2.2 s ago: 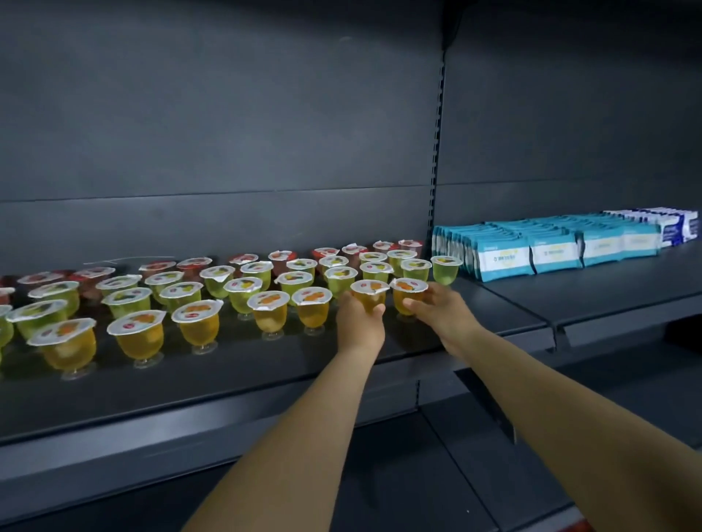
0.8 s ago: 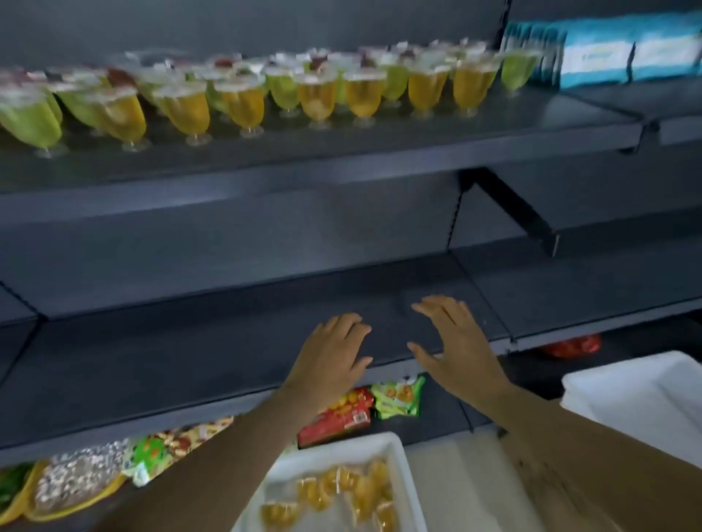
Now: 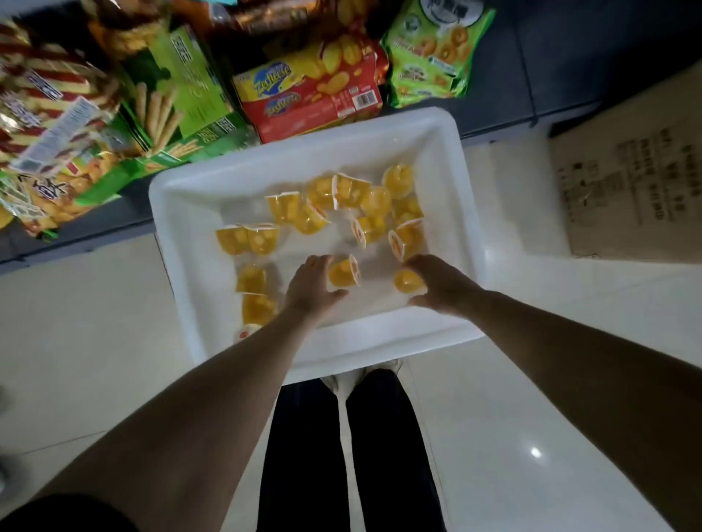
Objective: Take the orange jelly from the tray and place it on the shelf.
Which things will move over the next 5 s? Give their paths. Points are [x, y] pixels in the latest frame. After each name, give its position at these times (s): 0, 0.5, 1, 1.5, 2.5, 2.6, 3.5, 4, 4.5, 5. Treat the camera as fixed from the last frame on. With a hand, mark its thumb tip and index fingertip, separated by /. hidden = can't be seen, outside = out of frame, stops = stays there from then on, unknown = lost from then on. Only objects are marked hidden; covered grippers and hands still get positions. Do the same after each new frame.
orange jelly cup: [342, 272] [345, 273] [331, 180] hidden hidden hidden hidden hidden hidden hidden
orange jelly cup: [409, 280] [408, 281] [471, 148] hidden hidden hidden hidden hidden hidden hidden
left hand: [346, 290]/[334, 257] [356, 288]/[341, 258] [356, 187]/[347, 198] unknown
right hand: [406, 300]/[401, 262] [396, 296]/[402, 271] [463, 154]/[447, 153] unknown

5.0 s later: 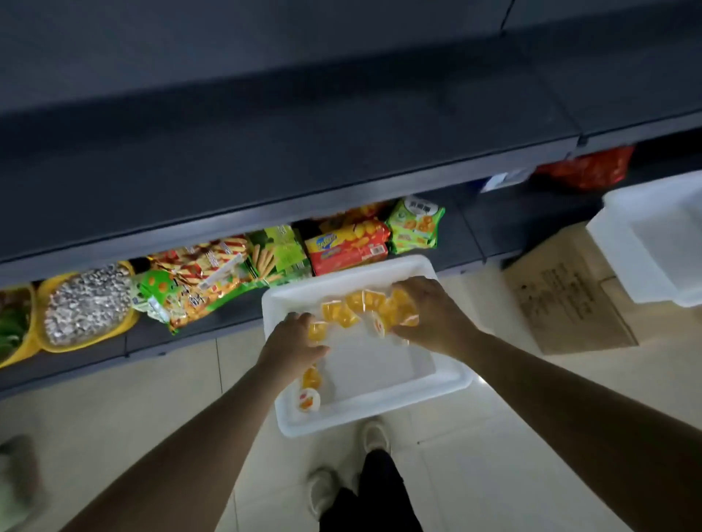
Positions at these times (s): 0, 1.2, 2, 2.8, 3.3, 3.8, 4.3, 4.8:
orange jelly cup: [317, 329] [322, 330] [266, 290] hidden hidden hidden hidden hidden
orange jelly cup: [346, 317] [359, 333] [325, 275] hidden hidden hidden hidden hidden
left hand: [330, 347]/[316, 317] [331, 329]/[320, 334] [276, 296]/[272, 289] unknown
right hand: [388, 328]/[391, 283] [357, 340]/[355, 329] [332, 257]/[327, 266] unknown

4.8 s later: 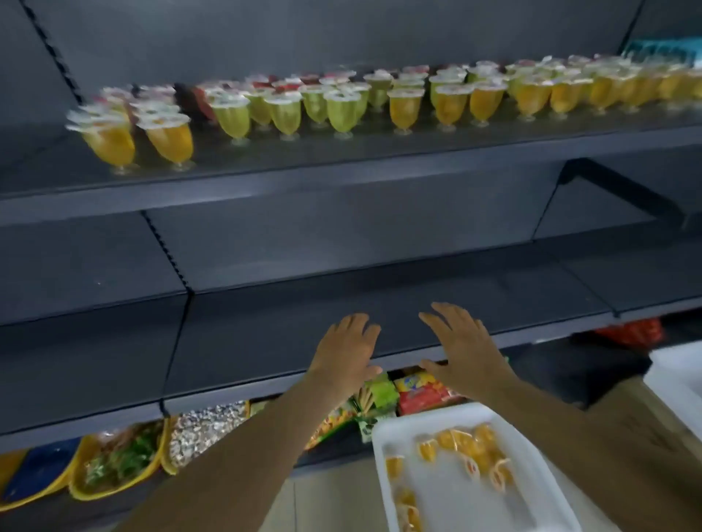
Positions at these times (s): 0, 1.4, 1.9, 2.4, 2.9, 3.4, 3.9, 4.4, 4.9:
orange jelly cup: [428, 449] [429, 451] [434, 455] [461, 361] [435, 153] [263, 119] [246, 124] stops
orange jelly cup: [475, 465] [470, 480] [481, 457] [506, 353] [507, 145] [334, 104] [305, 115] stops
left hand: [383, 358]/[378, 314] [435, 453]/[423, 448] [447, 458]/[429, 451] [473, 373]/[460, 356] [451, 167]/[432, 144] [278, 127]/[257, 113] [264, 136]/[244, 122] [333, 204]/[303, 155] [489, 300]/[472, 253]
right hand: [416, 354]/[418, 305] [471, 488]/[464, 464] [480, 469]/[482, 456] [505, 378]/[505, 353] [491, 176]/[496, 140] [326, 121]/[331, 95] [301, 136]/[306, 118] [402, 170]/[410, 123] [529, 301]/[523, 254]

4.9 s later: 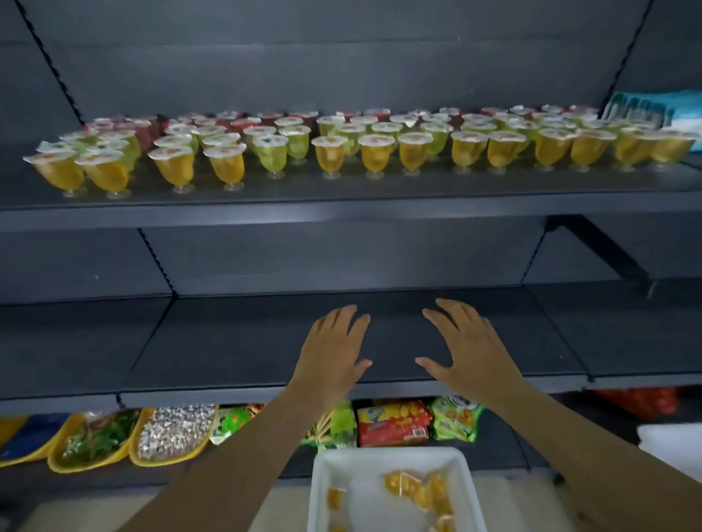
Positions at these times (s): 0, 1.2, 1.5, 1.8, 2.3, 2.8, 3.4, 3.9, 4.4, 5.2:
orange jelly cup: [394, 482] [396, 488] [395, 492] [389, 495] [382, 466] [384, 362] [299, 153] [283, 164] stops
orange jelly cup: [422, 496] [423, 500] [421, 504] [422, 506] [418, 465] [431, 376] [368, 162] [326, 164] stops
left hand: [375, 349]/[369, 300] [398, 501]/[399, 472] [397, 499]/[394, 478] [396, 503]/[387, 486] [390, 470]/[383, 464] [391, 373]/[381, 357] [313, 161]/[292, 144] [293, 172]/[283, 160] [296, 193]/[271, 167] [413, 430]/[401, 390]
right hand: [415, 356]/[423, 307] [417, 512]/[422, 490] [417, 516]/[419, 494] [417, 514]/[422, 496] [426, 465]/[415, 465] [431, 388]/[422, 369] [356, 178]/[363, 149] [316, 180]/[327, 157] [339, 182]/[362, 158] [451, 425]/[455, 381]

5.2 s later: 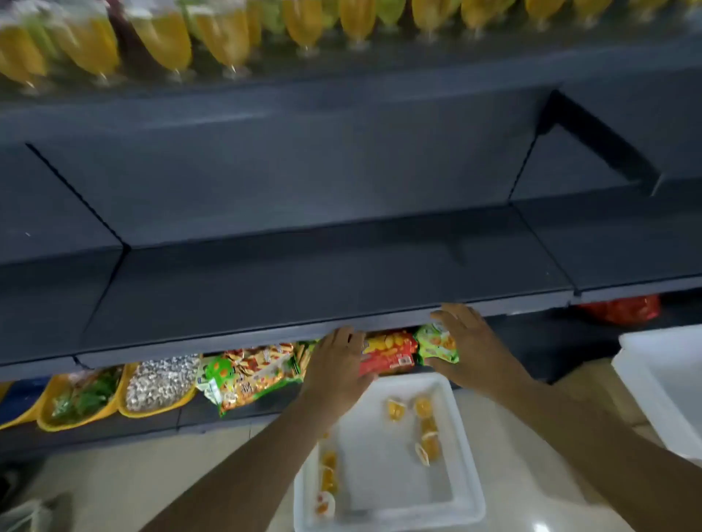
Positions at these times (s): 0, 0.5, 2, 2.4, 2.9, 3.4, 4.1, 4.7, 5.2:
orange jelly cup: [395, 409] [395, 409] [387, 391] [386, 296] [316, 13] stops
orange jelly cup: [428, 449] [428, 449] [416, 407] [436, 306] outside [376, 4] stops
left hand: [381, 364]/[367, 323] [397, 429]/[382, 408] [396, 397]/[393, 391] [397, 311]/[392, 299] [345, 41]/[317, 12] [335, 31]/[317, 25] [381, 136]/[357, 89] [401, 385]/[393, 353] [419, 411]/[408, 391]
right hand: [422, 355]/[427, 309] [436, 456]/[429, 428] [410, 406]/[411, 402] [429, 312]/[430, 299] [407, 6]/outside [366, 2]/outside [427, 95]/[458, 27] [436, 381]/[430, 340] [423, 440]/[434, 423]

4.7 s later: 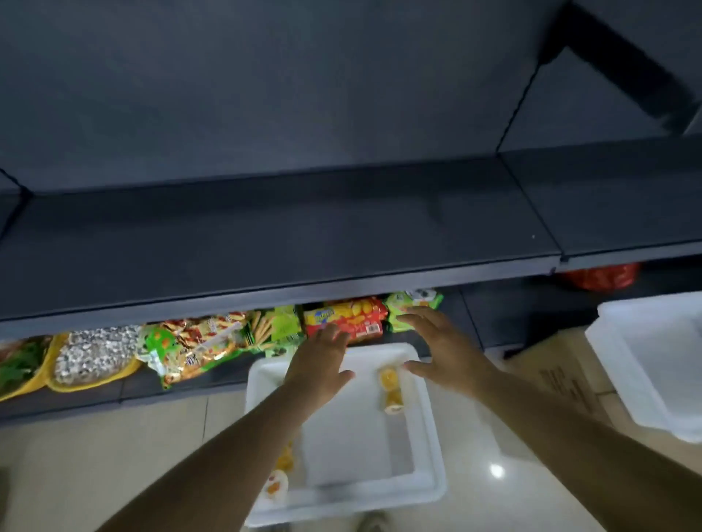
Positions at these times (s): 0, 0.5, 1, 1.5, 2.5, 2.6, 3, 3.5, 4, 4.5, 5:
orange jelly cup: [388, 378] [388, 378] [395, 373] [388, 379] [378, 388] [375, 390] [366, 373] [381, 304] outside outside outside
orange jelly cup: [393, 400] [393, 400] [394, 403] [392, 427] [389, 432] [388, 433] [394, 410] [460, 312] outside outside outside
left hand: [357, 366]/[350, 327] [383, 384]/[373, 362] [400, 380]/[396, 367] [390, 388]/[384, 378] [379, 392]/[371, 382] [376, 390]/[366, 385] [358, 368]/[360, 373] [378, 322]/[384, 300] outside outside outside
right hand: [397, 362]/[394, 313] [385, 415]/[399, 396] [385, 407]/[401, 400] [376, 433]/[396, 424] [380, 436]/[389, 432] [380, 436]/[384, 430] [387, 413]/[392, 409] [460, 313]/[442, 304] outside outside outside

